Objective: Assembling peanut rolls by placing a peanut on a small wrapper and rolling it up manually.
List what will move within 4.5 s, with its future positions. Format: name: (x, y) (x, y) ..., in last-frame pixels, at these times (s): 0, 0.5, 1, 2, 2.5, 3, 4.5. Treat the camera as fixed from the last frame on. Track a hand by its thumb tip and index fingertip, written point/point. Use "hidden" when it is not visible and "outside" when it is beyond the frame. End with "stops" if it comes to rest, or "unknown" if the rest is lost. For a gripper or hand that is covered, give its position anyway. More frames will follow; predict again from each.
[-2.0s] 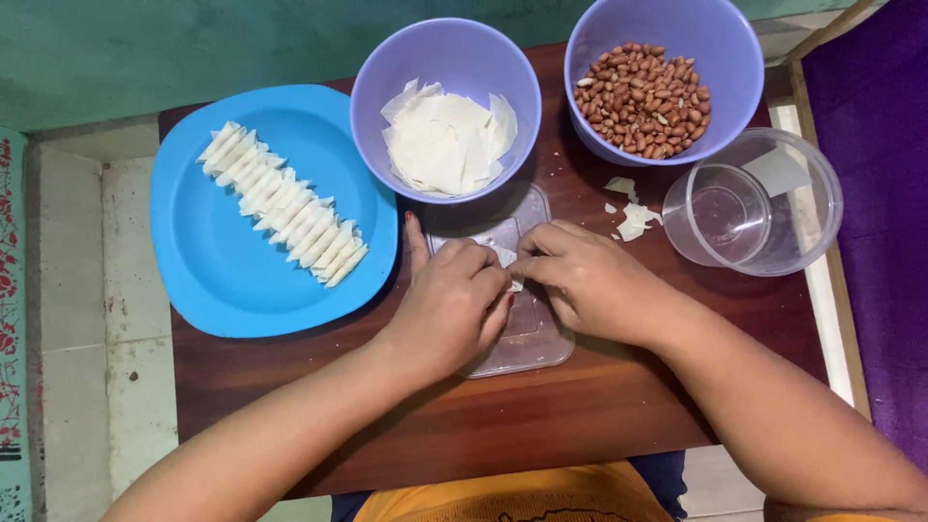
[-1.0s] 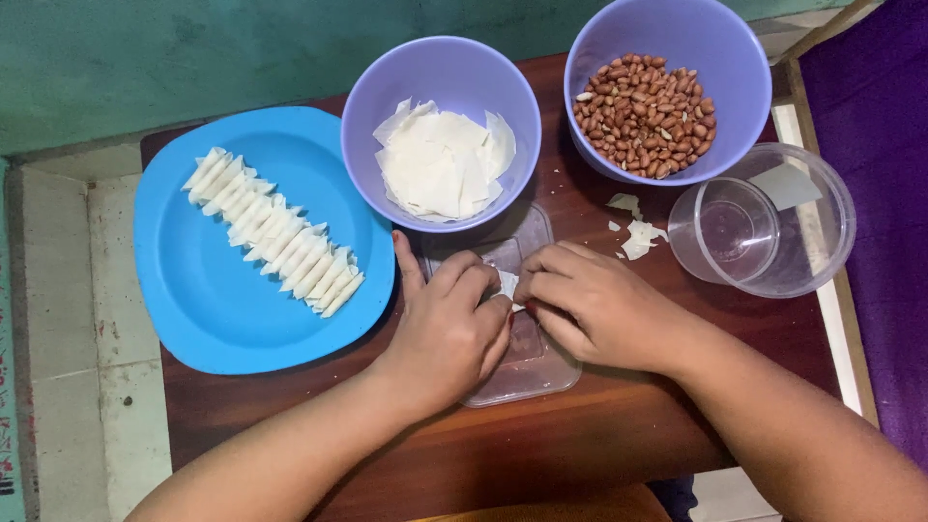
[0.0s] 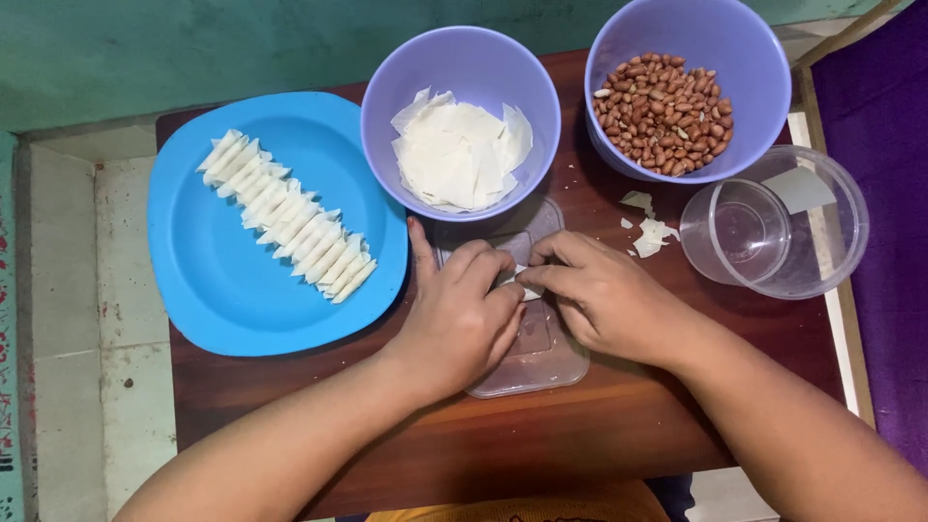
small white pastry wrapper: (523, 283) (525, 283) (517, 276) (515, 294) (516, 295) (517, 296) (540, 316)
left hand: (520, 303)/(517, 296) (519, 300)/(516, 292) (518, 297)/(515, 290) (516, 313)/(515, 307) (516, 303)/(510, 299) (518, 300)/(508, 295) (533, 343)/(536, 297)
right hand: (558, 287)/(532, 284) (556, 288)/(536, 287) (533, 299)/(539, 290) (533, 308)/(537, 302) (531, 305)/(536, 298) (534, 304)/(532, 292) (540, 327)/(542, 312)

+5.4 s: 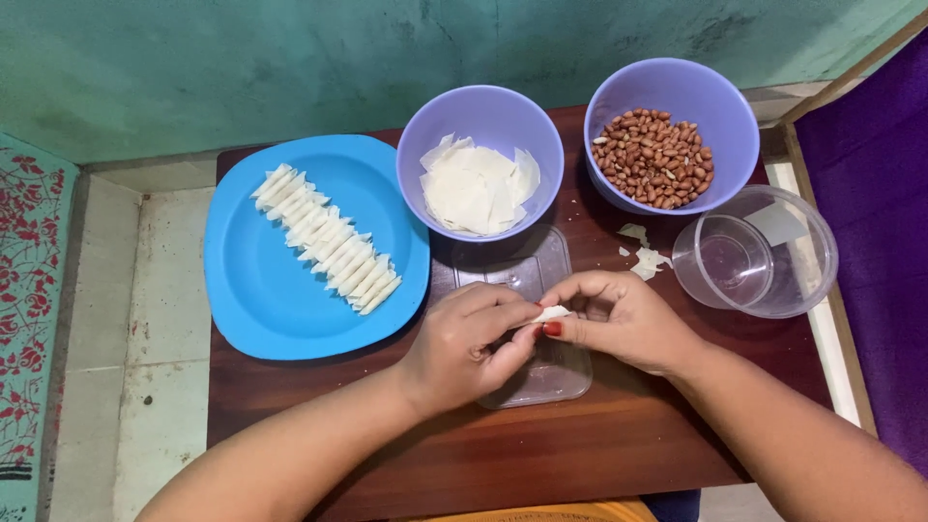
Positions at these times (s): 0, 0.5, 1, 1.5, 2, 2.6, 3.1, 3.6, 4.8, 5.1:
small white pastry wrapper: (547, 316) (549, 311) (541, 317) (539, 323) (321, 199) (294, 216) (295, 219) (298, 219) (296, 217) hidden
left hand: (540, 323)/(545, 314) (539, 328)/(541, 316) (515, 325)/(513, 333) (508, 331)/(507, 346) (324, 202)/(327, 204) (299, 220)/(301, 221) (294, 218)/(305, 226) (294, 216)/(307, 225) (295, 213)/(306, 222) (308, 190)/(312, 198)
right hand: (542, 327)/(539, 309) (544, 322)/(536, 315) (548, 326)/(537, 317) (549, 333)/(538, 322) (552, 327)/(542, 315) (545, 342)/(532, 333) (540, 345)/(530, 339) (529, 335)/(523, 333) (526, 335)/(521, 333) (522, 332)/(517, 331)

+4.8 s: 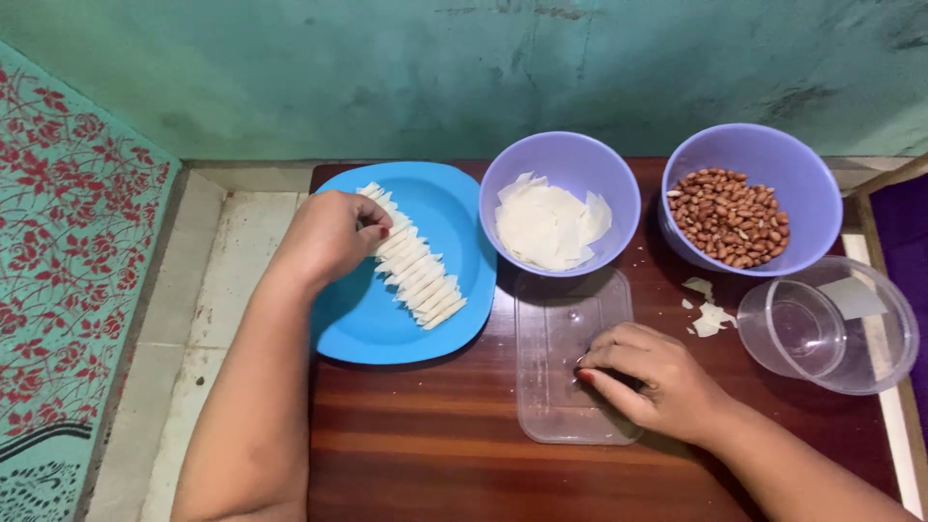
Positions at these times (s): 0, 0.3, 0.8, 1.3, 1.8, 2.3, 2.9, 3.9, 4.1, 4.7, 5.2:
clump of white wrapper sheets: hidden hidden hidden (563, 198) (563, 175) (538, 188) (544, 180) hidden hidden hidden hidden
left hand: (380, 228)/(388, 237) (402, 210)/(403, 217) (542, 237)/(565, 215) (534, 189)/(564, 175) (555, 183)/(557, 174) (542, 158)/(547, 175) (541, 148)/(546, 166) (561, 230)/(594, 220) (575, 235)/(583, 232) (552, 232)/(563, 230) (584, 199)/(581, 200)

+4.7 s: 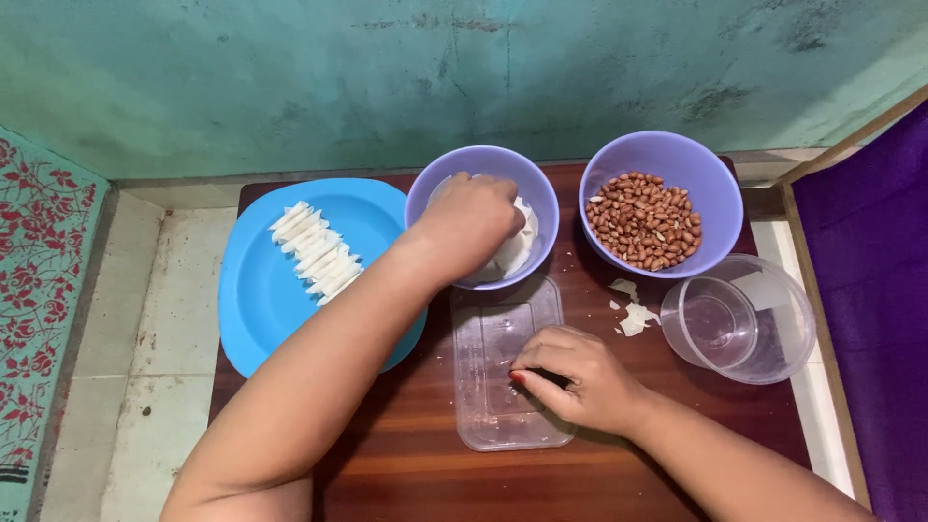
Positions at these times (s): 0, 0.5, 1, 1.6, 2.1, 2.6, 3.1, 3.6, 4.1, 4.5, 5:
small white pastry wrapper: hidden (495, 205) (518, 370) (513, 349) stops
left hand: (486, 240)/(497, 237) (502, 212)/(500, 213) (523, 372)/(525, 350) (494, 365)/(498, 338) (469, 352)/(489, 364) (511, 404)/(517, 389) (508, 401)/(517, 381) (511, 402)/(517, 378) (510, 398)/(522, 365) (508, 399)/(508, 368) (508, 394)/(508, 385)
right hand: (515, 373)/(515, 373) (517, 374)/(515, 373) (534, 372)/(524, 346) (537, 345)/(534, 340) (524, 375)/(518, 361) (642, 323)/(629, 315) (713, 218)/(702, 203) (667, 217)/(667, 225) (684, 222)/(676, 206) (529, 387)/(529, 380) (528, 390)/(530, 385)

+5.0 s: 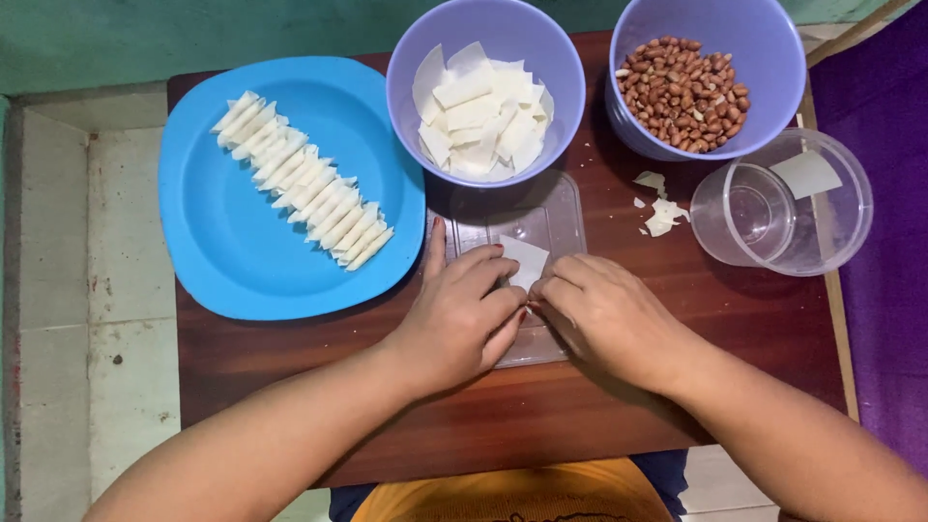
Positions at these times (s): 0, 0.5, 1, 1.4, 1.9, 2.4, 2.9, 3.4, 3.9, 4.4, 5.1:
right hand: (542, 304)/(544, 298) (543, 303)/(542, 298) (537, 305)/(538, 298) (538, 303)/(539, 299) (562, 290)/(547, 283) (562, 288)/(543, 284) (543, 302)/(547, 297) (541, 297)/(542, 296) (561, 278)/(542, 275) (568, 279)/(547, 275) (541, 289)/(540, 283)

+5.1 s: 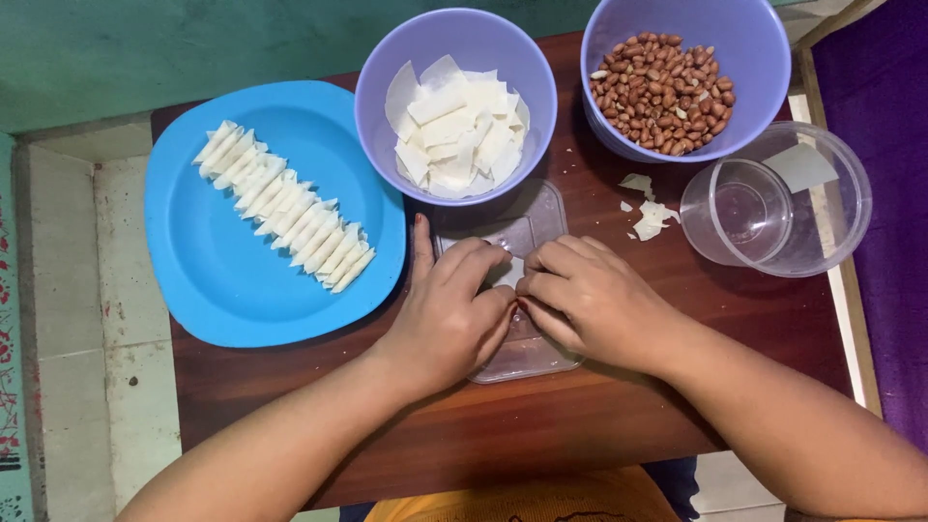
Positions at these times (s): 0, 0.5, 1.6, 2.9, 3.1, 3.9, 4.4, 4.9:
small white pastry wrapper: (509, 274) (516, 278) (513, 273) (513, 277) (519, 276) (521, 276) (517, 278) (525, 297)
left hand: (512, 303)/(509, 295) (514, 299)/(512, 292) (512, 297)/(512, 289) (515, 294)/(511, 284) (514, 287)/(512, 278) (514, 284)/(511, 277) (511, 281)/(511, 272) (515, 304)/(513, 301)
right hand: (530, 300)/(528, 294) (552, 281)/(533, 278) (531, 292)/(539, 288) (532, 287)/(533, 278) (540, 283)/(539, 272) (537, 286)/(538, 273) (529, 281)/(530, 275) (534, 310)/(526, 293)

